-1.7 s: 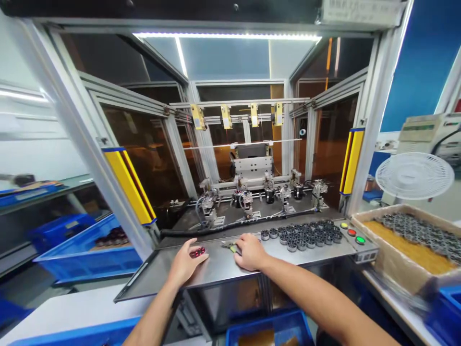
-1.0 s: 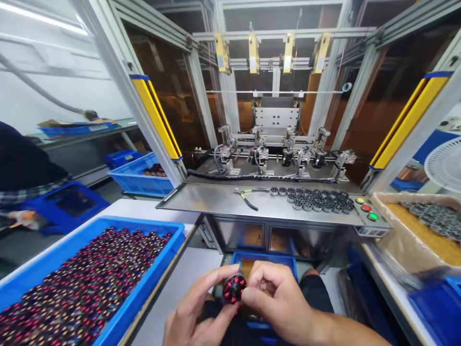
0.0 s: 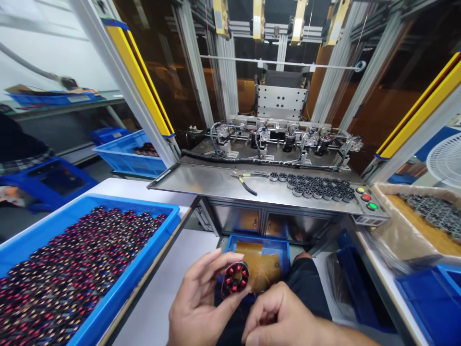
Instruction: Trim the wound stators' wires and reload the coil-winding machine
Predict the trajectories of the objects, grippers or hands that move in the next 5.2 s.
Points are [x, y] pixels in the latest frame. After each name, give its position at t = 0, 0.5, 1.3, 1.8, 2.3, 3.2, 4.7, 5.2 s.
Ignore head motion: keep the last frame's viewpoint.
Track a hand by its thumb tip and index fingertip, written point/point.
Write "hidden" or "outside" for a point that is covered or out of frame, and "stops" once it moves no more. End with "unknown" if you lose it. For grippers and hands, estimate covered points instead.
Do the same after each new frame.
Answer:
wound stator with red copper coils: [236, 278] [246, 288] [249, 284] [245, 288] [240, 284] [236, 286] [240, 296] [246, 291]
left hand: [244, 285]/[217, 253] [251, 298]/[234, 258] [248, 294]/[245, 270] [247, 296]/[247, 276] [243, 293]/[242, 274] [242, 296]/[236, 272] [245, 310]/[246, 276] [251, 307]/[255, 279]
right hand: [248, 344]/[248, 334] [255, 295]/[264, 302] [261, 288]/[265, 292] [257, 290]/[260, 287] [253, 287]/[257, 274] [255, 282]/[259, 291] [249, 331]/[241, 290] [249, 327]/[249, 313]

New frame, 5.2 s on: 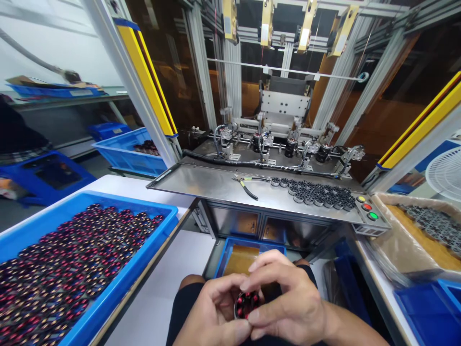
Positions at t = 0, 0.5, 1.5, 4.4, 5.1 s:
wound stator with red copper coils: [247, 305] [246, 306] [238, 320] [250, 279] [252, 280]
left hand: [252, 322]/[256, 290] [257, 321]/[250, 289] [249, 339]/[247, 300] unknown
right hand: outside/[251, 330] [257, 328]/[257, 324] [267, 343]/[250, 331] [271, 271]/[265, 284] [273, 282]/[268, 292]

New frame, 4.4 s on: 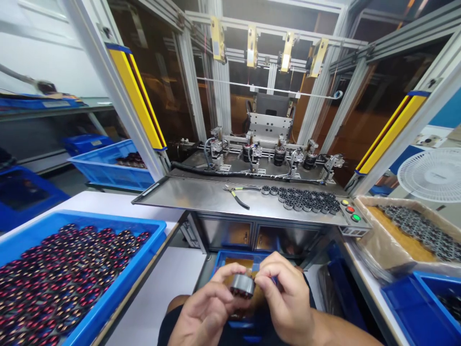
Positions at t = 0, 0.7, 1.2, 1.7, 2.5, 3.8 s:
wound stator with red copper coils: [243, 285] [244, 287] [249, 303] [243, 299] [230, 292] [246, 294]
right hand: [262, 276]/[256, 289] [264, 286]/[260, 296] [267, 311]/[260, 312] [260, 313]/[255, 305] [259, 286]/[252, 301] [265, 279]/[265, 295]

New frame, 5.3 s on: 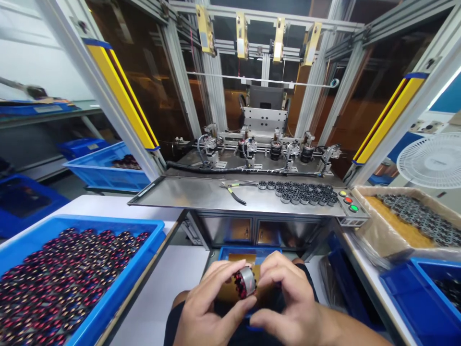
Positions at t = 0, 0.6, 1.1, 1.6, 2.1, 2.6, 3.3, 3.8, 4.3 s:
wound stator with red copper coils: [245, 283] [246, 291] [243, 302] [210, 290] [182, 281] [187, 280] [220, 281] [221, 279] [219, 286]
green and black wire cutters: [233, 190] [233, 190] [233, 190] [233, 190] [230, 191] [249, 213] [254, 313] [253, 311] [249, 316]
left hand: [252, 296]/[248, 266] [247, 303]/[247, 277] [243, 311]/[248, 282] unknown
right hand: [253, 321]/[258, 293] [263, 281]/[272, 294] [257, 301]/[258, 313] [236, 208]/[237, 193] [230, 200]/[231, 190] [249, 219]/[243, 211] outside/[242, 297] [262, 345]/[241, 295] outside/[240, 297]

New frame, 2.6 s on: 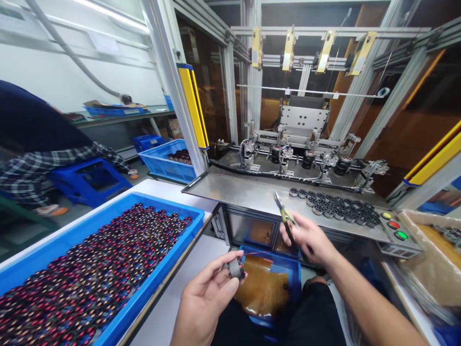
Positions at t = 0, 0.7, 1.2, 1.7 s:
wound stator with red copper coils: [236, 269] [265, 278] [263, 276] [262, 283]
green and black wire cutters: [286, 219] [294, 320] [291, 317] [288, 321]
left hand: [240, 274]/[238, 255] [274, 284]/[265, 264] [266, 286]/[263, 263] [254, 284]/[256, 275]
right hand: [289, 224]/[279, 216] outside/[281, 299] outside/[278, 298] outside/[279, 299]

